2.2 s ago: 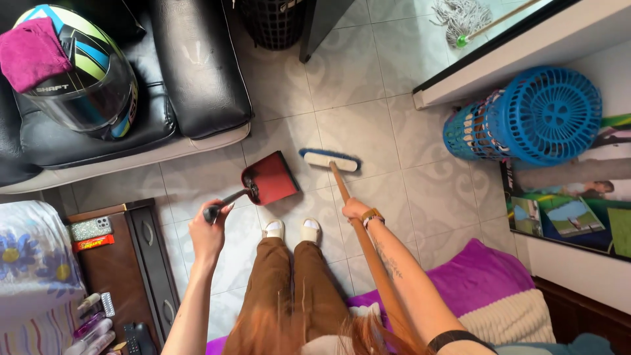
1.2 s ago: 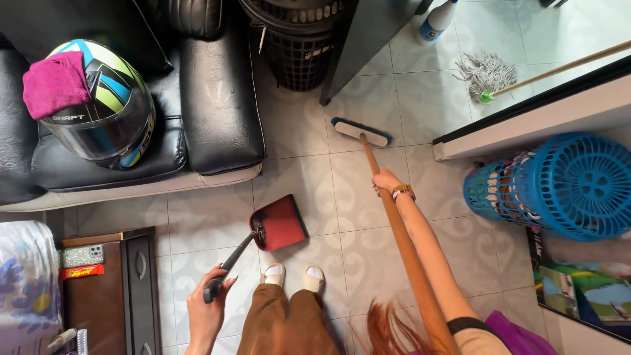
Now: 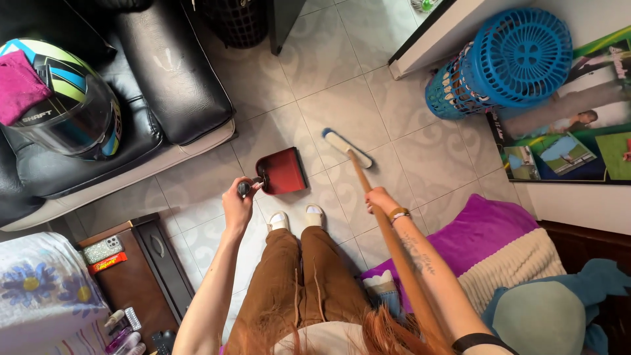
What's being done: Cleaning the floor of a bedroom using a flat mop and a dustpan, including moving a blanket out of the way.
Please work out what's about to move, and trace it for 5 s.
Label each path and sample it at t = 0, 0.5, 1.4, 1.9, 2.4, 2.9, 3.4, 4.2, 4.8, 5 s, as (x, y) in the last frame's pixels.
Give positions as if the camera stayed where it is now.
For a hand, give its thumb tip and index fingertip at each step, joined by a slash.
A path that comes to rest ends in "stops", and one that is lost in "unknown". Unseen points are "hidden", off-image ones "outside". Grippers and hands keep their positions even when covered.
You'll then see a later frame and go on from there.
blue and white broom with wooden handle: (349, 150) (364, 150) (281, 148) (300, 142) (235, 161) (292, 130) (367, 61) outside outside outside
red dustpan with long black handle: (281, 173) (272, 159) (258, 175) (231, 178) (226, 181) (246, 162) (298, 70) outside outside outside
left hand: (260, 185)/(252, 183) (251, 178)/(243, 174) (230, 186)/(225, 183) (208, 203)/(201, 199) (206, 193)/(200, 190) (208, 165)/(203, 164) (268, 69)/(261, 69) outside outside outside
right hand: (365, 197)/(364, 199) (374, 192)/(375, 192) (304, 196)/(307, 196) (320, 185)/(323, 186) (268, 206)/(271, 207) (316, 184)/(320, 183) (378, 113)/(378, 114) outside outside outside

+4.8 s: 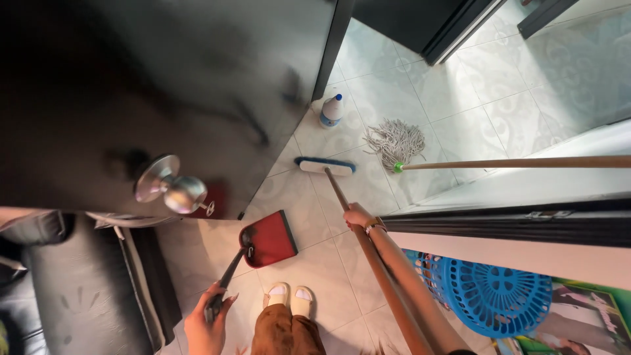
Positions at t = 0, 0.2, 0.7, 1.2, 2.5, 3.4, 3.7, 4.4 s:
blue and white broom with wooden handle: (326, 168) (325, 191) (308, 265) (290, 345) outside (317, 326) outside outside
red dustpan with long black handle: (268, 240) (262, 262) outside outside outside outside outside outside
left hand: (233, 299)/(223, 292) (226, 322)/(219, 319) outside outside outside outside outside outside
right hand: (348, 216)/(346, 217) (348, 242)/(346, 241) (331, 321)/(328, 321) outside outside outside outside outside

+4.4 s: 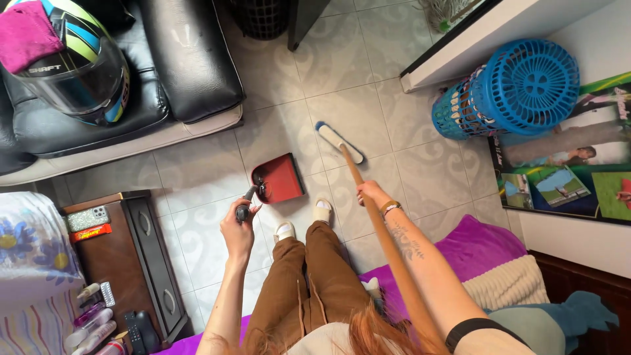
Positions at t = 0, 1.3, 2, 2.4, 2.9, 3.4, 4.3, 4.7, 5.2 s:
blue and white broom with wooden handle: (340, 144) (265, 152) (301, 146) (263, 158) (279, 139) (270, 155) (257, 156) (210, 189) (279, 154)
red dustpan with long black handle: (277, 179) (266, 183) (260, 182) (260, 184) (258, 182) (248, 184) (211, 203) (210, 214) (243, 192)
left hand: (257, 207)/(249, 204) (260, 192)/(253, 190) (252, 198)/(245, 195) (248, 201)/(241, 197) (232, 205)/(225, 202) (233, 209)/(226, 205) (191, 230)/(185, 229) (189, 228)/(182, 227) (200, 195)/(193, 192)
right hand: (356, 190)/(355, 189) (299, 206)/(301, 201) (321, 194)/(323, 190) (287, 210)/(291, 204) (309, 192)/(308, 183) (294, 203)/(297, 199) (286, 200)/(291, 193) (264, 228)/(268, 221) (346, 222)/(340, 211)

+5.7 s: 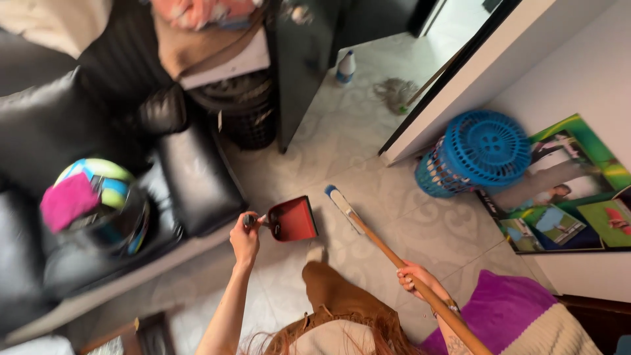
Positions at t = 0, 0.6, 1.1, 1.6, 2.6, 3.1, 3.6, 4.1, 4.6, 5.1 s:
blue and white broom with wooden handle: (348, 211) (370, 149) (398, 111) (416, 88) (405, 100) (411, 74) (408, 63) (404, 20) (381, 31) outside
red dustpan with long black handle: (292, 220) (328, 138) (356, 86) (386, 68) (411, 63) (413, 58) (413, 52) (405, 56) stops
string mop with wooden handle: (397, 96) (397, 96) (397, 96) (397, 96) (397, 96) (397, 96) (397, 96) (397, 96) (397, 96) (424, 9)
left hand: (263, 217)/(257, 220) (312, 99)/(306, 104) (380, 30)/(377, 29) (427, 42)/(430, 35) (450, 68)/(459, 71) (456, 60)/(465, 62) (467, 52)/(482, 50) (460, 7)/outside outside outside
right hand: (398, 272)/(396, 264) (402, 200)/(404, 197) (407, 153)/(414, 157) (423, 121)/(430, 123) (387, 128)/(391, 131) (400, 97)/(403, 99) (417, 85)/(419, 84) (415, 76)/(420, 77) (438, 49)/(437, 57) (499, 8)/(511, 10)

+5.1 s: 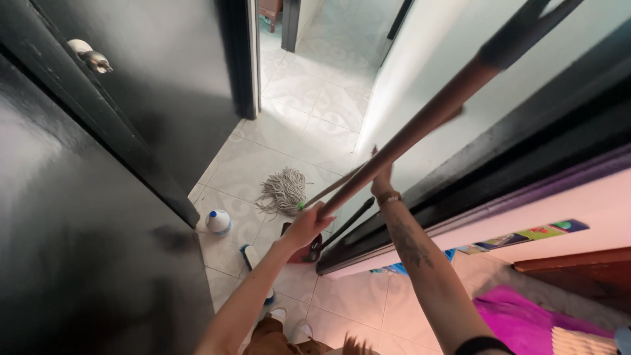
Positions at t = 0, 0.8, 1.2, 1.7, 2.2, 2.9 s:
blue and white broom with wooden handle: (256, 268) (262, 254) (257, 248) (263, 238) (275, 196) (278, 187)
string mop with wooden handle: (285, 192) (276, 180) (281, 178) (256, 157) (247, 196) (248, 196)
left hand: (332, 221)/(326, 216) (333, 201)/(316, 162) (242, 151)/(243, 136) (146, 79)/(90, 67) (54, 205)/(3, 224) (131, 211)/(79, 218)
right hand: (364, 161)/(374, 155) (361, 159)/(335, 144) (340, 171)/(340, 188) (345, 161)/(345, 179) (354, 114)/(360, 134) (388, 114)/(389, 123)

